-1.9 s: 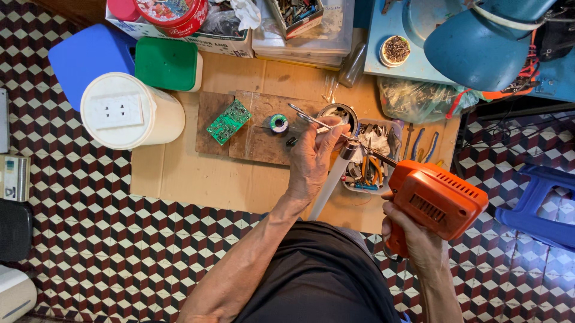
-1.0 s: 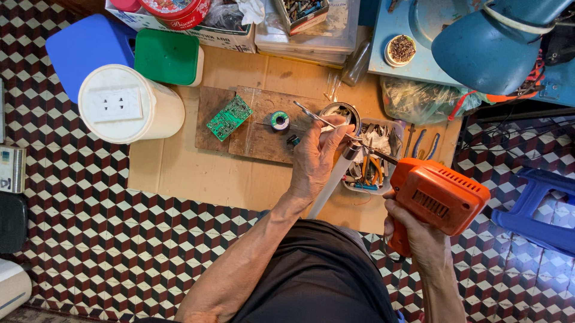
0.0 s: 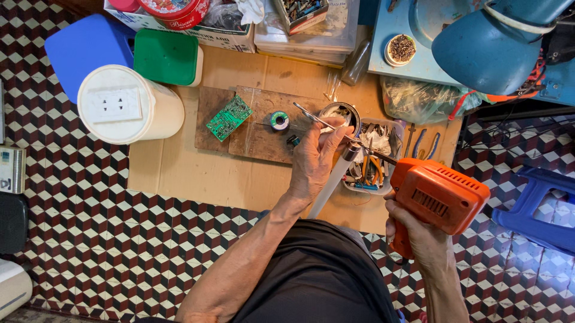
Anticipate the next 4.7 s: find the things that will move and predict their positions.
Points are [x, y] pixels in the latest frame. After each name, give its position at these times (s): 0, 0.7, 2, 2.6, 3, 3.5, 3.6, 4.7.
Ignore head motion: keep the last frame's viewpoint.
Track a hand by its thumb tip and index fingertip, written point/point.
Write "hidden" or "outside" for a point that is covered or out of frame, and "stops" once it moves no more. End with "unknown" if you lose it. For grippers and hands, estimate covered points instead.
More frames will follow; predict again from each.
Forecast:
orange soldering gun: [437, 196] [433, 195] [429, 213] [448, 225] [458, 224] [464, 210] [466, 212] [471, 247]
steel forceps with ring handles: [315, 118] [318, 117] [291, 148] [336, 167] [358, 168] [350, 155] [350, 156] [349, 164]
white tube with metal end cap: [332, 181] [332, 181] [332, 181] [322, 200] [348, 185] [342, 190] [342, 190] [339, 194]
left hand: [340, 132]/[342, 123] [339, 131]/[341, 123] [302, 156]/[311, 153] [344, 182]/[350, 179] [367, 184]/[375, 181] [361, 176]/[371, 171] [360, 177]/[370, 172] [360, 185]/[368, 179]
right hand: [391, 206]/[392, 199] [389, 207]/[390, 201] [385, 208]/[388, 198] [407, 217]/[409, 205] [416, 214]/[417, 203] [419, 205]/[419, 193] [419, 206]/[420, 193] [421, 231]/[425, 218]

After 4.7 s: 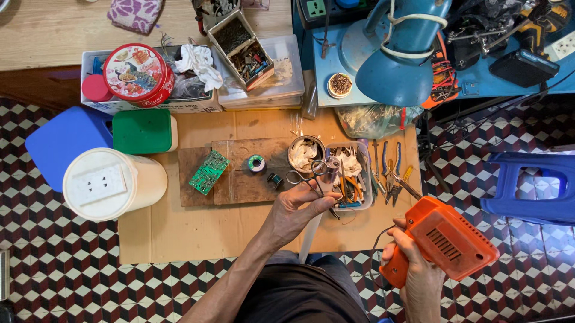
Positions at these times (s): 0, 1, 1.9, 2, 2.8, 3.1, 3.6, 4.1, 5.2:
orange soldering gun: [444, 238] [439, 239] [453, 248] [448, 247] [454, 254] [451, 255] [459, 261] [466, 267] [460, 268]
steel forceps with ring handles: [315, 188] [318, 180] [330, 59] [359, 47] outside outside outside [341, 5] [291, 151]
white tube with metal end cap: [315, 218] [327, 214] [334, 213] stops
left hand: [329, 204]/[336, 197] [329, 195]/[340, 183] [344, 59]/[354, 50] [379, 31]/[380, 18] [447, 6]/[385, 16] outside [442, 22]/[382, 6] [365, 21]/outside [319, 151]/[329, 149]
right hand: [398, 234]/[399, 221] [393, 234]/[396, 220] [398, 235]/[409, 220] [394, 233]/[402, 220] [456, 240]/[430, 218] [453, 240]/[411, 221] [481, 264]/[422, 236] [428, 247]/[415, 224] [489, 265]/[430, 233]

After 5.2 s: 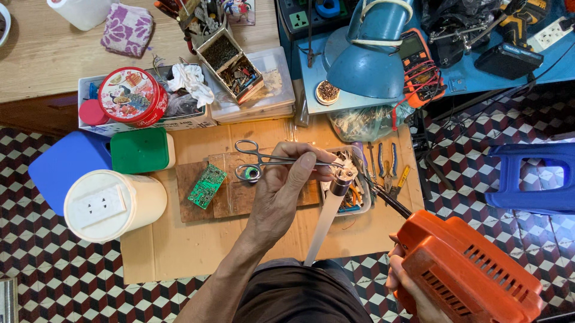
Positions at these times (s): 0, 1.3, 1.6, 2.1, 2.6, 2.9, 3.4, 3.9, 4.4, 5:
orange soldering gun: [462, 267] [464, 253] [471, 251] [474, 248] [474, 249] [474, 247] [480, 246] [481, 246] [484, 246] [487, 247]
steel forceps with ring handles: [279, 161] [286, 162] [284, 166] [293, 160] [294, 160] [291, 162] [295, 160] stops
left hand: [306, 158]/[315, 156] [320, 164]/[329, 154] [319, 167]/[330, 158] [324, 168]/[321, 144] [325, 169]/[323, 148] [322, 170]/[322, 149] [327, 170]/[328, 149] [329, 168]/[330, 149] stops
right hand: [491, 262]/[429, 233] [441, 247]/[430, 221] [407, 252]/[421, 237] [408, 248]/[420, 232] [409, 246]/[420, 227] [412, 245]/[421, 225] [416, 244]/[437, 211] [417, 249]/[445, 201] [416, 250]/[431, 215] [424, 259]/[467, 205]

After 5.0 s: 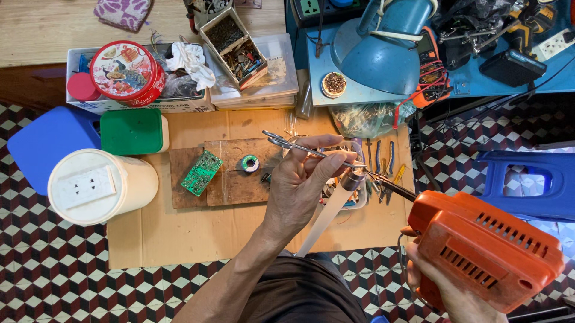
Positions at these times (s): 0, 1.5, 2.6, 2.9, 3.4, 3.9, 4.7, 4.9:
orange soldering gun: [480, 249] [485, 252] [486, 252] [486, 253] [486, 251] [488, 251] [492, 255] [493, 254]
steel forceps with ring handles: [303, 149] [305, 147] [307, 150] [308, 151] [312, 155] [310, 154] [323, 160] [325, 161]
white tube with metal end cap: [330, 211] [330, 211] [330, 211] [333, 212] [335, 210] [335, 210] [342, 209] [343, 209]
left hand: [334, 160]/[335, 143] [337, 160]/[340, 144] [342, 164]/[344, 147] [347, 166]/[346, 147] [348, 168]/[347, 147] [347, 166]/[346, 147] [358, 170]/[355, 148] [359, 171]/[357, 150]
right hand: [417, 259]/[463, 208] [420, 254]/[435, 231] [422, 248]/[443, 220] [422, 256]/[435, 238] [422, 253]/[441, 222] [419, 255]/[431, 244] [433, 254]/[447, 221] [425, 265]/[432, 242]

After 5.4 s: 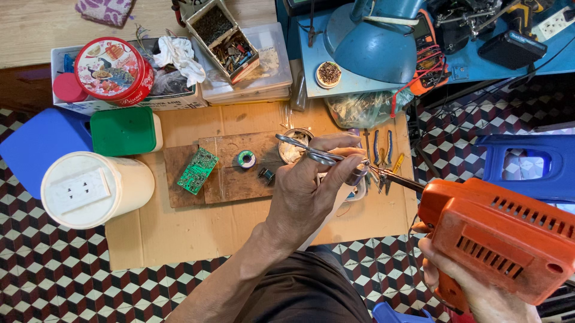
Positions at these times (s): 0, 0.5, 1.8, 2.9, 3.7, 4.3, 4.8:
right hand: [431, 250]/[451, 202] [429, 248]/[448, 205] [441, 247]/[437, 229] [440, 245]/[435, 228] [438, 245]/[435, 227] [439, 247]/[435, 230] [433, 243]/[431, 225]

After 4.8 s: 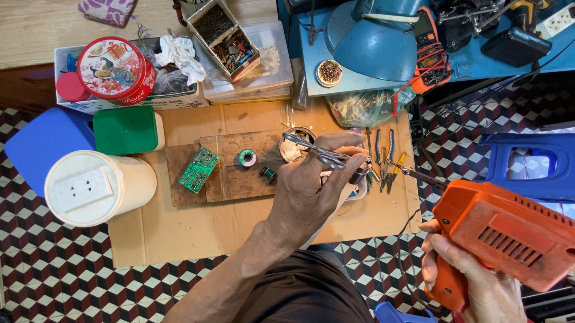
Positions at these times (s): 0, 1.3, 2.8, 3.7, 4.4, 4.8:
orange soldering gun: [503, 233] [361, 194] stops
white tube with metal end cap: [341, 200] [344, 195] [345, 195] hidden [350, 185] [344, 198]
left hand: [359, 163]/[356, 139] [361, 163]/[356, 144] [363, 158]/[357, 135] [353, 161]/[344, 136] [351, 160]/[349, 145] [354, 159]/[353, 148]
right hand: [436, 241]/[433, 223] [357, 207]/[371, 188] [434, 119]/[431, 98] [344, 152]/[325, 138] [337, 154]/[309, 135] [335, 164]/[301, 142]

